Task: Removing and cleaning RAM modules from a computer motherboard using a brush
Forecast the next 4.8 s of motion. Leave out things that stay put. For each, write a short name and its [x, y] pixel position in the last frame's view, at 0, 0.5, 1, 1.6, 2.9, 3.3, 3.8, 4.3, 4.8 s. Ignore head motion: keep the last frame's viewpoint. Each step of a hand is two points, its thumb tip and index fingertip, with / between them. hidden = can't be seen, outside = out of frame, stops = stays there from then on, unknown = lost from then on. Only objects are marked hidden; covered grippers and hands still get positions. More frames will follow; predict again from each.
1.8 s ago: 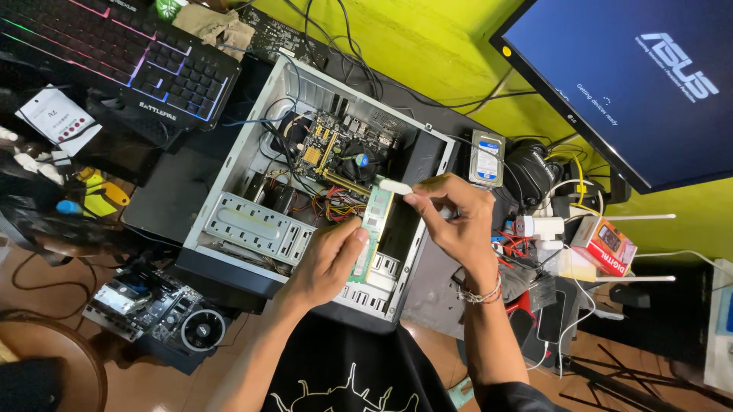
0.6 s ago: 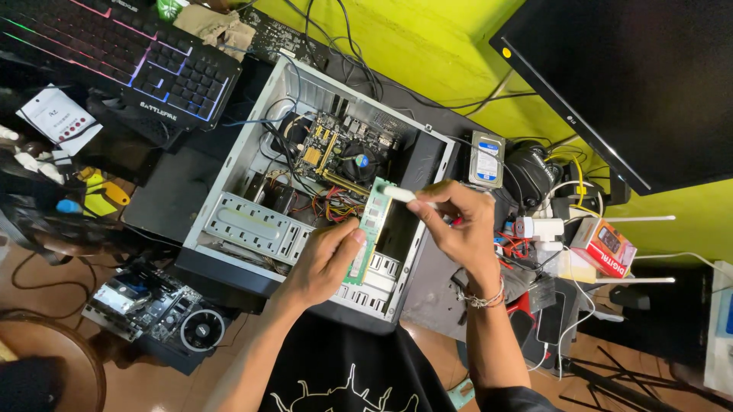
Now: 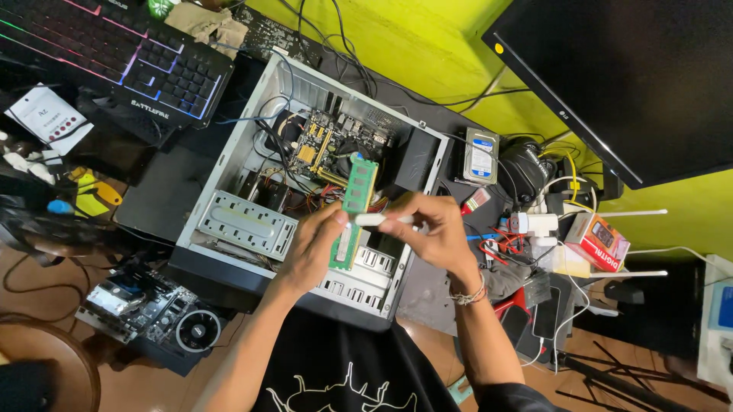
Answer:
green RAM module: [353, 213] [347, 200] [356, 196] [354, 199] [337, 190] [376, 213] [333, 183] [341, 188] [375, 220]
white toothbrush: [383, 220] [398, 218] [379, 226] [389, 222] [367, 223] [397, 179] [368, 235] [373, 239] [420, 178]
left hand: [341, 215]/[348, 241] [334, 206]/[331, 233] [343, 205]/[350, 229] [340, 208]/[345, 235] [329, 206]/[344, 223] [370, 225]/[370, 247] [326, 198]/[339, 216] [332, 201]/[339, 225] [363, 229]/[361, 253]
right hand: [380, 224]/[388, 221] [395, 225]/[392, 210] [378, 233]/[373, 218] [388, 225]/[383, 212] [370, 237]/[367, 213] [399, 195]/[401, 169] [373, 247]/[370, 226] [377, 250]/[372, 231] [421, 192]/[426, 170]

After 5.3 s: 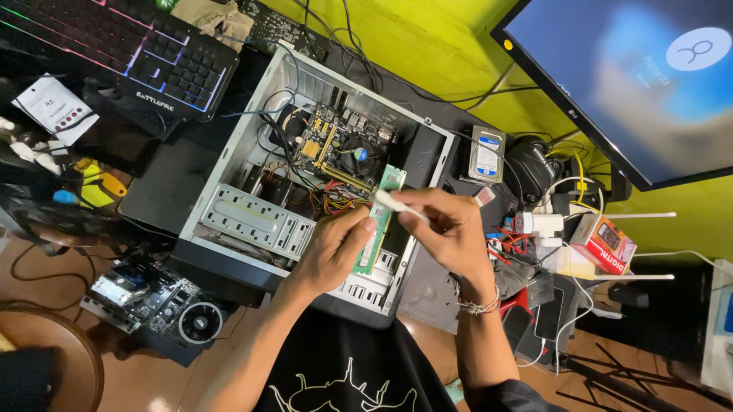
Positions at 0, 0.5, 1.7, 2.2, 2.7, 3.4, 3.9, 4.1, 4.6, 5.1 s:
green RAM module: [379, 220] [369, 210] [365, 229] [355, 251] [354, 238] [417, 216] [428, 228] [432, 235] [437, 258] [438, 282]
white toothbrush: [400, 206] [398, 221] [416, 231] [419, 233] [412, 233] [505, 208] [540, 232] [548, 238] [564, 263] [565, 268]
left hand: [372, 224]/[360, 250] [356, 213]/[361, 241] [347, 225]/[348, 247] [356, 235]/[329, 261] [362, 225]/[336, 246] [379, 268]/[362, 181] [389, 232]/[384, 208] [390, 234]/[405, 232] [376, 257]/[414, 259] [391, 292]/[414, 284]
right hand: [400, 213]/[391, 192] [398, 225]/[385, 210] [415, 235]/[405, 219] [429, 234]/[417, 227] [415, 237]/[413, 231] [474, 212]/[485, 228] [499, 230]/[512, 238] [505, 238]/[518, 238] [515, 263]/[528, 268] [515, 279]/[529, 283]

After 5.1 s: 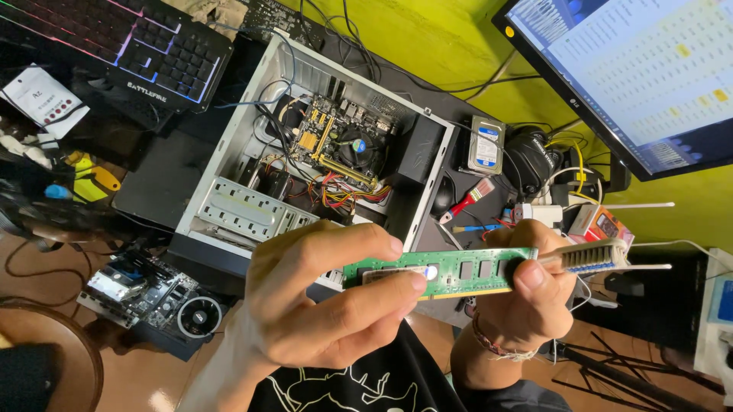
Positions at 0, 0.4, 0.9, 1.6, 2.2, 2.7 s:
green RAM module: [442, 275] [443, 287] [441, 292] [377, 223] [269, 121] [93, 13]
white toothbrush: [570, 260] [578, 273] [577, 280] [388, 201] [264, 83] outside
left hand: [395, 286]/[418, 278] [398, 294]/[420, 293] [396, 309]/[406, 297] [360, 230]/[351, 175] [244, 125]/[215, 80] [60, 21]/outside
right hand: [520, 271]/[533, 275] [531, 284]/[538, 288] [526, 289]/[538, 292] [386, 215]/[410, 239] [246, 105]/[252, 126] outside/[86, 22]

